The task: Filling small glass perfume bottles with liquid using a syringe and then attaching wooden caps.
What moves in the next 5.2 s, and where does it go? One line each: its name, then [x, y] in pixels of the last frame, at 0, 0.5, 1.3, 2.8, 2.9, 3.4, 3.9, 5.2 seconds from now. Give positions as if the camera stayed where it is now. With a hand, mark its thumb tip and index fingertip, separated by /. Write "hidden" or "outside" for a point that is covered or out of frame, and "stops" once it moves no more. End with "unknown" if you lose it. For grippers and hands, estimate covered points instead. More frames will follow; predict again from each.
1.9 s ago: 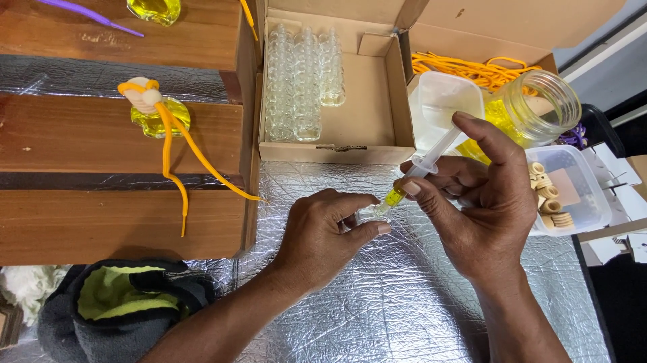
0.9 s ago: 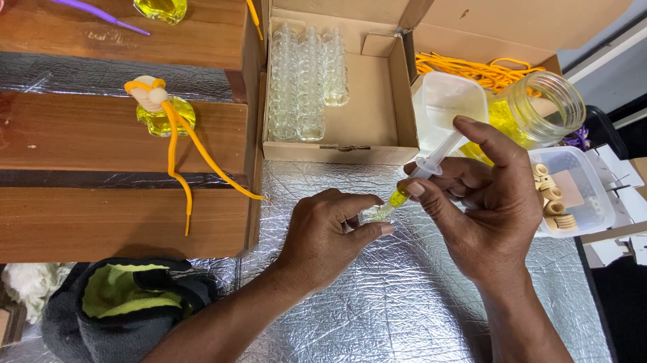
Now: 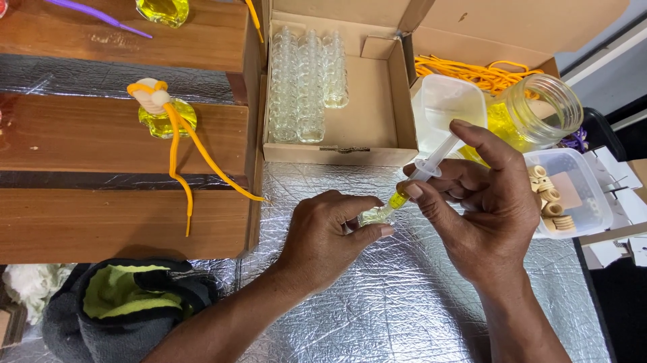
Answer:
right hand: [407, 191]/[457, 131] [408, 191]/[456, 136] [409, 192]/[454, 135] [408, 193]/[449, 141] stops

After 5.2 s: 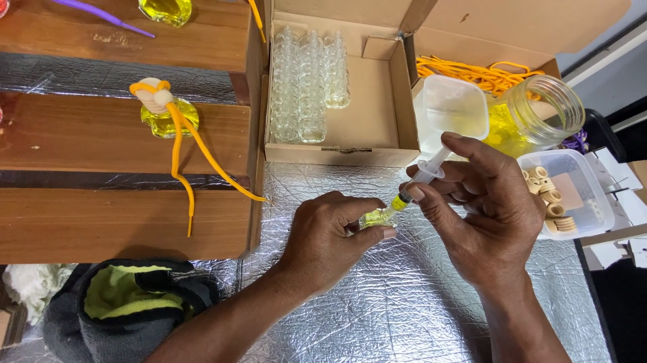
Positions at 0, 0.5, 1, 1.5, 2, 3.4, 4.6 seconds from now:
right hand: [411, 196]/[449, 145] [410, 194]/[447, 146] [409, 195]/[448, 146] [409, 195]/[445, 150] [409, 194]/[445, 148] [413, 195]/[445, 152] [413, 197]/[442, 156]

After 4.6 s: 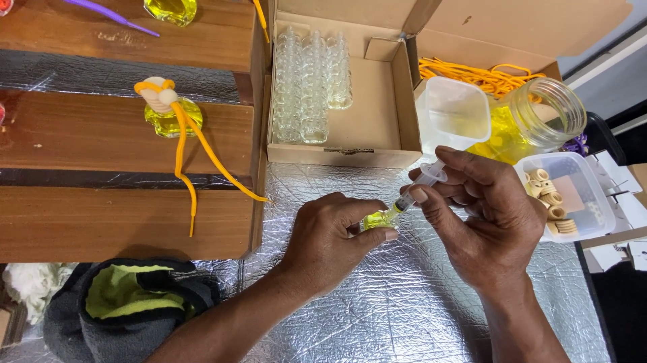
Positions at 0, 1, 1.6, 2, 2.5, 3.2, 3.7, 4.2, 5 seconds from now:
clear plastic syringe: [420, 184] [460, 165] [519, 144] outside outside [562, 88] [555, 93] hidden hidden
small glass perfume bottle: [378, 220] [351, 198] [349, 200] [346, 204] [464, 222] hidden hidden hidden hidden
left hand: [395, 236]/[386, 211] [364, 209]/[353, 185] [350, 212]/[350, 184] [354, 215]/[347, 169] [519, 362]/[483, 342] [552, 102]/[541, 103] [544, 94]/[536, 97] [533, 100]/[540, 94] [545, 92]/[542, 96]
right hand: [415, 198]/[445, 158] [462, 168]/[509, 123] [531, 139]/[579, 102] outside outside [550, 105]/[560, 84] [563, 101]/[562, 80] [578, 101]/[562, 102] [587, 95]/[566, 91]

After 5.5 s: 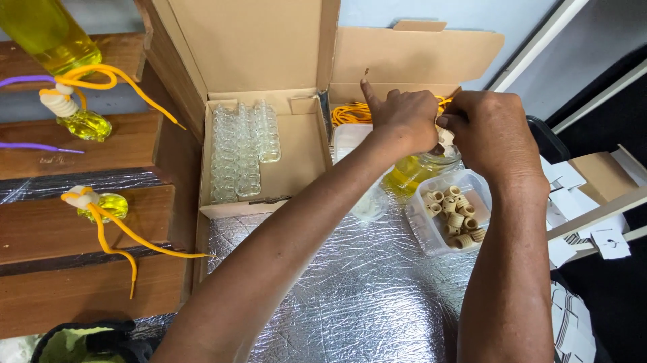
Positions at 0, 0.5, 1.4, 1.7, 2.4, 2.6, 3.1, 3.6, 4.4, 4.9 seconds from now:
clear plastic syringe: [441, 126] [447, 122] [442, 134] [440, 135] [452, 128] [456, 124] [461, 116] [462, 115] [472, 104] [477, 92]
left hand: [439, 150]/[426, 122] [448, 121]/[447, 116] [449, 142]/[431, 137] [445, 143]/[426, 137] [456, 137]/[435, 136] [466, 107]/[435, 124] [458, 127]/[449, 132] [455, 122]/[442, 135] [311, 243]/[308, 210] [451, 121]/[449, 122]
right hand: [445, 119]/[453, 123] [467, 104]/[464, 107] [447, 123]/[455, 124] [447, 126]/[450, 128] [458, 110]/[466, 117] [476, 100]/[482, 106] [464, 105]/[479, 92] [466, 115]/[469, 87] [474, 106]/[481, 68] [476, 96]/[501, 64]

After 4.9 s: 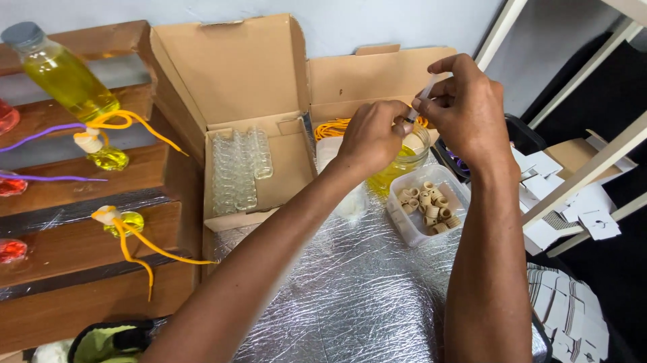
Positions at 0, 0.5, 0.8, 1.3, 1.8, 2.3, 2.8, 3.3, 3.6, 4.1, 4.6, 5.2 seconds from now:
clear plastic syringe: [421, 99] [424, 120] [387, 105] [302, 150] [305, 203] [298, 212] [294, 213] stops
small glass perfume bottle: [268, 246] [268, 246] [269, 242] [272, 251] [277, 251] stops
left hand: [405, 125]/[405, 126] [264, 253]/[258, 220] [277, 251]/[269, 228] [286, 257]/[285, 244] [292, 259]/[292, 244] [294, 260]/[293, 252] [294, 259]/[287, 263] [294, 259]/[283, 267] [294, 260]/[289, 262] [295, 259]/[292, 258] stops
right hand: [419, 103]/[432, 75] [426, 109]/[420, 86] [392, 89]/[393, 68] [294, 155]/[307, 111] [303, 206]/[324, 167] [294, 218]/[315, 176] [289, 221]/[308, 179] [289, 224]/[302, 180] [286, 226]/[301, 181] stops

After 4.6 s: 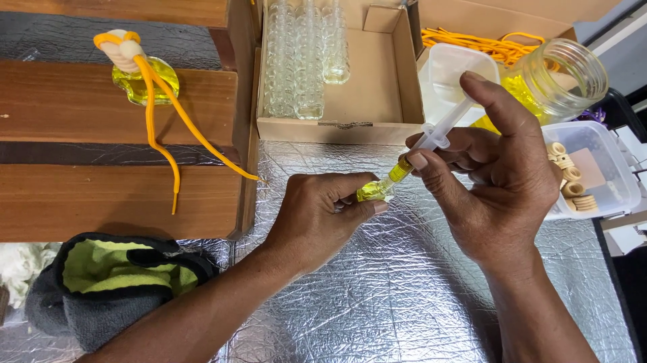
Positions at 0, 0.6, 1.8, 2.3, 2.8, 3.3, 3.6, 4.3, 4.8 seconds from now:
right hand: [413, 154]/[474, 88] [413, 157]/[468, 91] [412, 156]/[466, 91] [413, 156]/[466, 92] [414, 156]/[461, 95] [413, 158]/[460, 96] [413, 158]/[457, 98] stops

